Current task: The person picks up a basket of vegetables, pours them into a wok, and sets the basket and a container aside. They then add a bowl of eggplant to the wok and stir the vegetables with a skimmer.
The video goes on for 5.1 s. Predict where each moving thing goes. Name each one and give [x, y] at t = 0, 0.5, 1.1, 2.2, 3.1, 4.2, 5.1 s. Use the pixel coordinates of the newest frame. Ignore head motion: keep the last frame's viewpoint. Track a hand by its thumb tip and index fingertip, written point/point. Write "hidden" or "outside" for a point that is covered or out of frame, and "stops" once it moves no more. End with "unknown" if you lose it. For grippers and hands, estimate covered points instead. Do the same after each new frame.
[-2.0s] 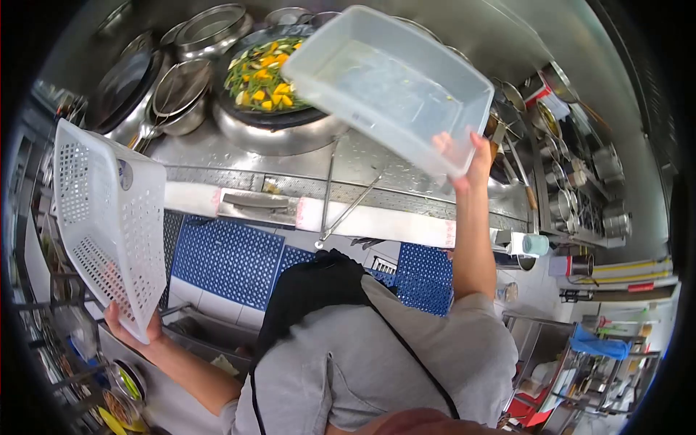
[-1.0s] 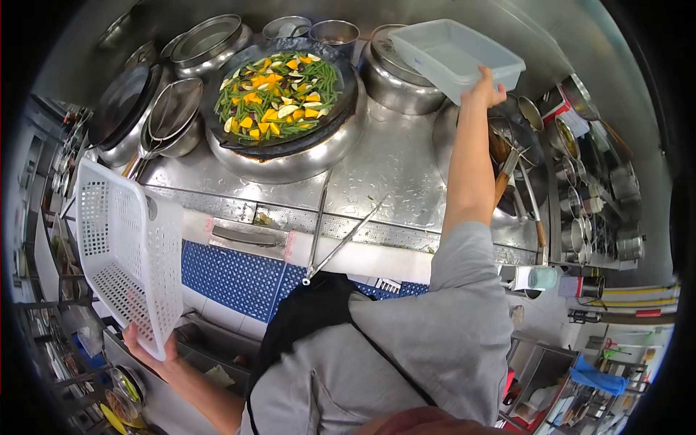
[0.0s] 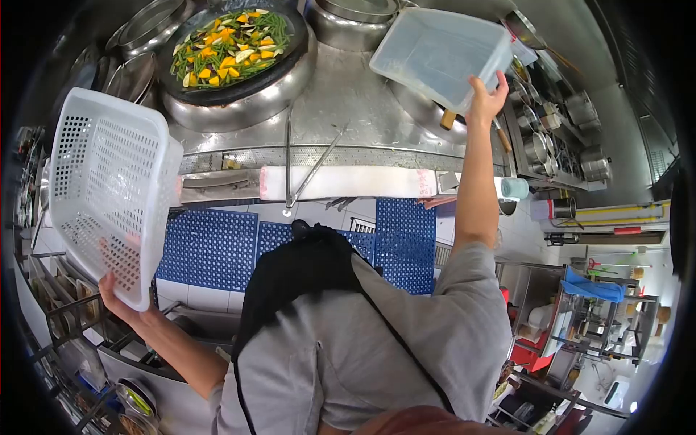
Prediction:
white perforated plastic basket: [112, 190] [113, 192] [143, 148] [400, 88] [117, 262] [198, 430] [176, 421]
translucent plastic container: [442, 58] [419, 36] [441, 51] [405, 108] [134, 218] [202, 414] [207, 426]
left hand: [110, 276]/[107, 243] [112, 278]/[107, 244] [131, 239]/[130, 199] [376, 92]/[365, 95] [146, 332]/[129, 313] outside [237, 314]/[231, 311]
right hand: [471, 76]/[497, 72] [433, 67]/[448, 30] [450, 83]/[484, 61] [451, 145]/[460, 140] [251, 156]/[244, 143] [230, 208]/[229, 202] [288, 232]/[293, 222]

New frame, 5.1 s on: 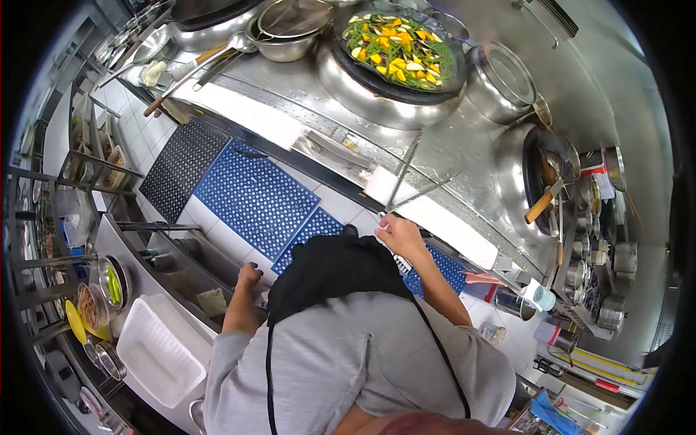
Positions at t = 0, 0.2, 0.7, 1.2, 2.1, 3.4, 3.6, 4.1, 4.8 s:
wire skimmer with wooden handle: [558, 185] [558, 185] [558, 185] [558, 185] [572, 183] [477, 54] [451, 60] [454, 47] [448, 83]
left hand: [263, 272]/[257, 266] [258, 248]/[253, 241] [281, 254]/[280, 248] [292, 228]/[289, 218] [304, 225]/[302, 218] [256, 249]/[253, 241] [252, 252]/[249, 244] [255, 237]/[253, 231] [252, 235]/[252, 231]
right hand: [378, 232]/[385, 227] [358, 231]/[365, 224] [378, 251]/[387, 245] [390, 232]/[396, 227] [548, 201]/[564, 203] [470, 97]/[483, 78] [445, 96]/[448, 86] [450, 101]/[459, 76] [447, 137]/[454, 115]

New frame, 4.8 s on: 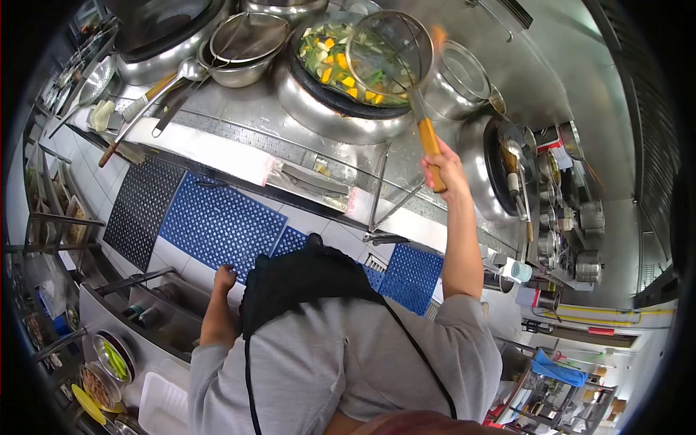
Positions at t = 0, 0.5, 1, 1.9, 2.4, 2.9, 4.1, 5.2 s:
wire skimmer with wooden handle: [413, 95] [409, 56] [408, 71] [459, 88] [418, 79] [435, 67] [432, 58] [403, 76]
left hand: [235, 273]/[233, 268] [242, 261]/[239, 254] [240, 284]/[237, 279] [241, 268]/[240, 262] [239, 269]/[237, 262] [236, 271]/[235, 266] [245, 278]/[244, 270] [237, 281]/[238, 273]
right hand: [427, 158]/[429, 133] [414, 115]/[420, 86] [441, 145]/[433, 109] [448, 156]/[458, 129] [403, 108]/[405, 104] [423, 129]/[431, 104] [435, 124]/[438, 96] [417, 121]/[410, 89]

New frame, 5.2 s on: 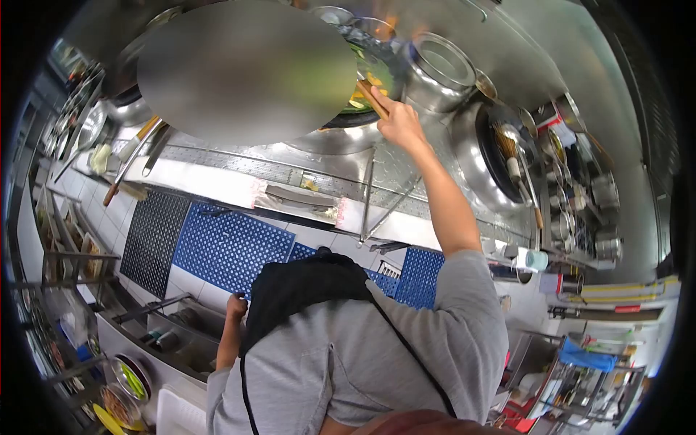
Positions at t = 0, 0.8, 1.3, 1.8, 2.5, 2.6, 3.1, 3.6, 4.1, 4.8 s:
wire skimmer with wooden handle: [357, 78] [456, 140] [462, 129] [382, 94] [365, 100] [391, 101] [416, 66] [370, 84] [378, 50] [365, 70]
left hand: [244, 301]/[245, 293] [248, 274]/[250, 266] [248, 275]/[250, 268] [246, 289]/[247, 284] [247, 295]/[248, 288] [247, 289]/[248, 283] [245, 284]/[247, 276] [243, 301]/[243, 295] [246, 290]/[246, 283] [247, 310]/[245, 301]
right hand: [388, 121]/[374, 90] [429, 194]/[446, 177] [438, 195]/[452, 175] [396, 167]/[402, 138] [395, 169]/[395, 140] [426, 169]/[425, 141] [413, 128]/[424, 103] [376, 108]/[375, 112] [384, 122]/[393, 90] [380, 107]/[379, 100]

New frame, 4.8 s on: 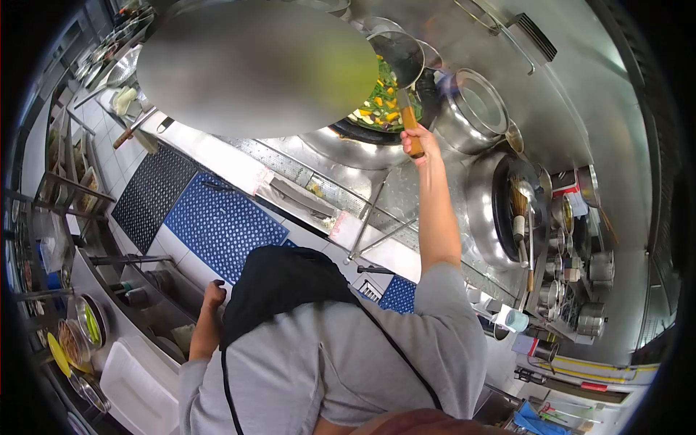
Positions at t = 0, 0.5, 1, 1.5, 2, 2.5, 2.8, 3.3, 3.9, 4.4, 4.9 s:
wire skimmer with wooden handle: [401, 91] [416, 73] [372, 60] [405, 122] [404, 82] [377, 100] [424, 108] [419, 111] [418, 89] [445, 89] [414, 102]
left hand: [221, 291]/[222, 282] [231, 275]/[233, 267] [222, 282]/[225, 276] [231, 265]/[236, 259] [223, 274]/[226, 268] [228, 277]/[230, 270] [231, 266]/[237, 258] [225, 271]/[228, 265] [227, 268]/[231, 262] [227, 281]/[228, 274] [228, 278]/[230, 269]
right hand: [407, 132]/[407, 124] [416, 147]/[425, 118] [365, 111]/[370, 99] [412, 192]/[416, 167] [394, 143]/[405, 119] [385, 168]/[390, 141] [424, 185]/[436, 155] [390, 147]/[396, 136] [402, 155]/[416, 128] [429, 139]/[441, 121] [426, 146]/[422, 135]

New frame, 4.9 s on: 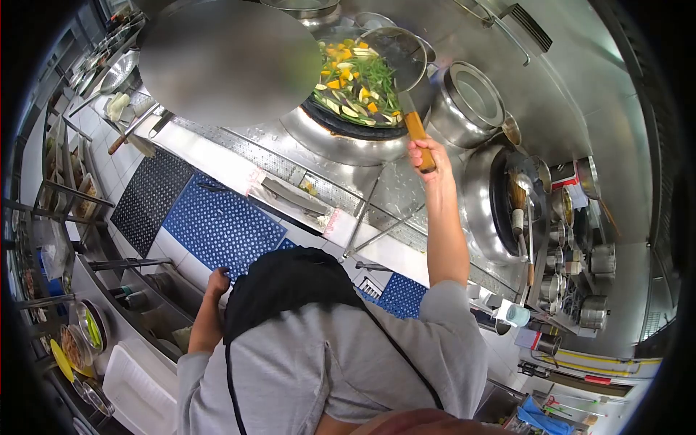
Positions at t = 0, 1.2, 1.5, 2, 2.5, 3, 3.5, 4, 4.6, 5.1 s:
wire skimmer with wooden handle: [405, 96] [405, 109] [408, 94] [444, 93] [402, 98] [380, 74] [369, 102] [401, 121] [435, 104] [422, 88]
left hand: [226, 280]/[227, 270] [234, 256]/[239, 258] [279, 160]/[287, 149] [345, 116]/[337, 116] [342, 118]/[336, 117] [331, 117]/[335, 114] [315, 128]/[326, 120] [335, 115]/[336, 110] [349, 113]/[338, 115] [342, 118]/[333, 121]
right hand: [418, 140]/[414, 130] [405, 184]/[416, 155] [400, 170]/[414, 142] [420, 167]/[439, 141] [356, 159]/[387, 144] [354, 151]/[380, 124] [370, 182]/[383, 153] [404, 209]/[415, 177] [392, 165]/[419, 146] [386, 145]/[411, 131]

